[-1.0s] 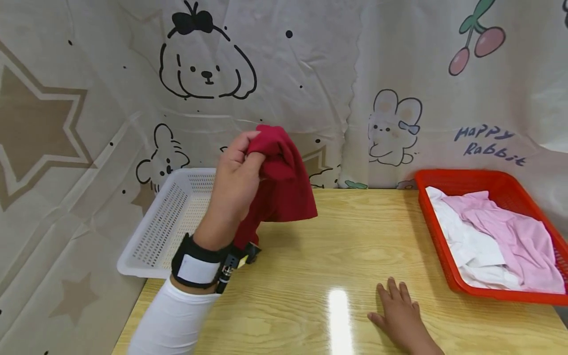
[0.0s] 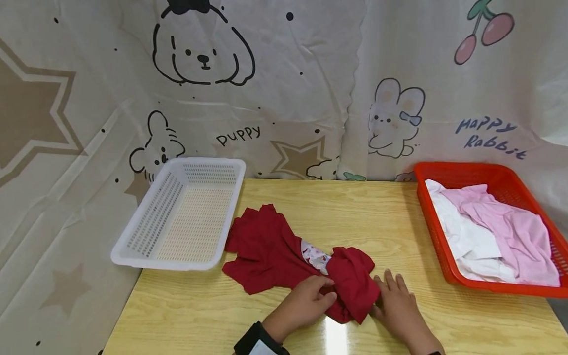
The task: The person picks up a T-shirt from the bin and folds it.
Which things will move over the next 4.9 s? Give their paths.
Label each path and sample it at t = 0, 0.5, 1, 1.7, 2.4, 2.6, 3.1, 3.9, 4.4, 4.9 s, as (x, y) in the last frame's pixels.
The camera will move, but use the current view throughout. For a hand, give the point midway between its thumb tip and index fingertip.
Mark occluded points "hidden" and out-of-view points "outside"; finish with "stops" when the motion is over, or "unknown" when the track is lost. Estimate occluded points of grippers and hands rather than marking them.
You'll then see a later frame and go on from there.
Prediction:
dark red T-shirt: (300, 261) (300, 264) (302, 265) (317, 274) (316, 275) (317, 275) (327, 271) (334, 274) (338, 273) (338, 270)
left hand: (327, 285) (268, 252) (264, 263) (262, 285) (260, 253) (257, 254) (252, 253) (278, 276) (256, 258) (272, 241)
right hand: (362, 288) (367, 270) (347, 255) (405, 285) (352, 255) (351, 259) unknown

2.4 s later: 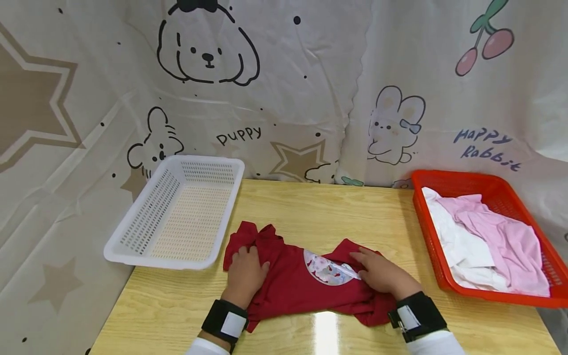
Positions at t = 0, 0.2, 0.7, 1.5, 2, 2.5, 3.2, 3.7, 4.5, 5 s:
dark red T-shirt: (312, 278) (314, 278) (323, 274) (331, 277) (335, 277) (335, 274) (324, 272) stops
left hand: (256, 254) (253, 255) (249, 254) (274, 277) (252, 259) (270, 242) (334, 309) (302, 305) unknown

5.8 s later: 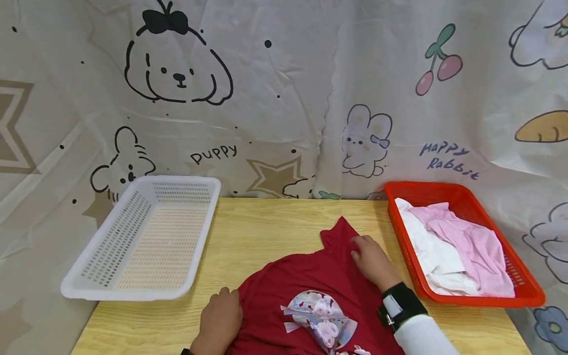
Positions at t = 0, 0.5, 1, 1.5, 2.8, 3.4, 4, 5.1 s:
dark red T-shirt: (315, 304) (308, 301) (308, 284) (306, 289) (301, 262) (303, 256) (303, 252) (305, 261)
left hand: (233, 299) (230, 260) (239, 227) (240, 246) (257, 232) (248, 259) (241, 289) (233, 317)
right hand: (344, 246) (346, 249) (357, 227) (359, 243) (344, 228) (354, 252) (353, 300) (364, 319)

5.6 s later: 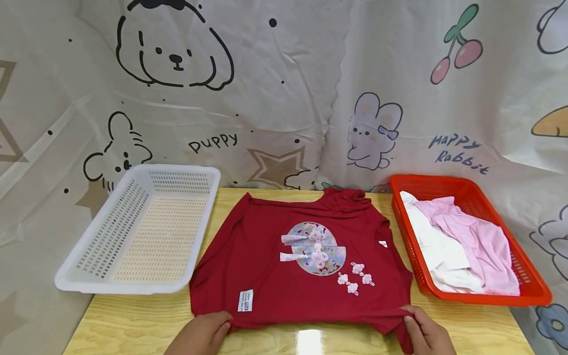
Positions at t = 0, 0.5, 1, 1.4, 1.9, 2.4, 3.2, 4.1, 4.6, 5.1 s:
dark red T-shirt: (306, 260) (307, 253) (306, 241) (304, 242) (308, 257) (311, 268) (309, 270) (307, 272) (311, 284) (309, 286)
left hand: (229, 320) (231, 271) (237, 229) (250, 261) (250, 279) (250, 275) (234, 219) (236, 216) (233, 234) (223, 297)
right hand: (389, 308) (386, 259) (364, 217) (355, 256) (365, 281) (368, 280) (353, 214) (354, 219) (374, 237) (371, 304)

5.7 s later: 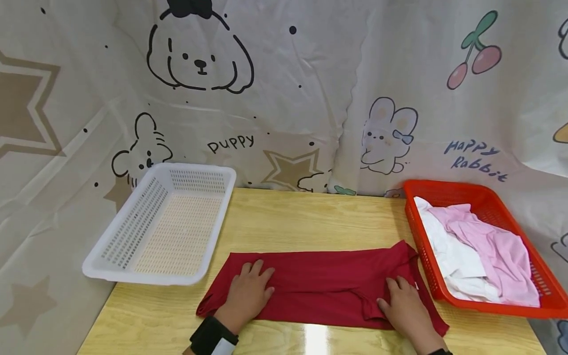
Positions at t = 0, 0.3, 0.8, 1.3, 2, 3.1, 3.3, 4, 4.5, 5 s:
dark red T-shirt: (321, 287) (323, 287) (327, 277) (325, 268) (318, 256) (317, 251) (316, 254) (317, 249) stops
left hand: (269, 278) (269, 279) (282, 309) (328, 318) (315, 272) (298, 289) (297, 286) (287, 249) (291, 274) (288, 288)
right hand: (373, 287) (374, 280) (353, 247) (318, 243) (318, 315) (322, 313) (333, 311) (333, 237) (331, 272) (331, 295)

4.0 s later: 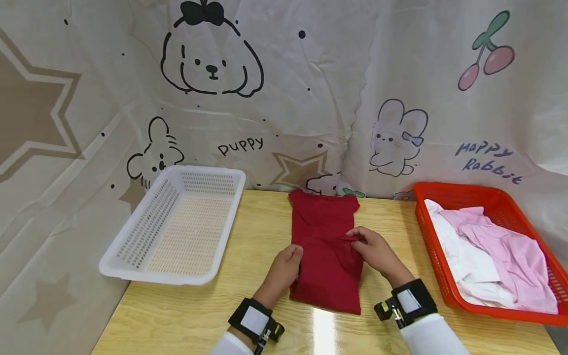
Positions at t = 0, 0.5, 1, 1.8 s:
left hand: (296, 250) (300, 275) (297, 290) unknown
right hand: (341, 239) (340, 274) (340, 297) unknown

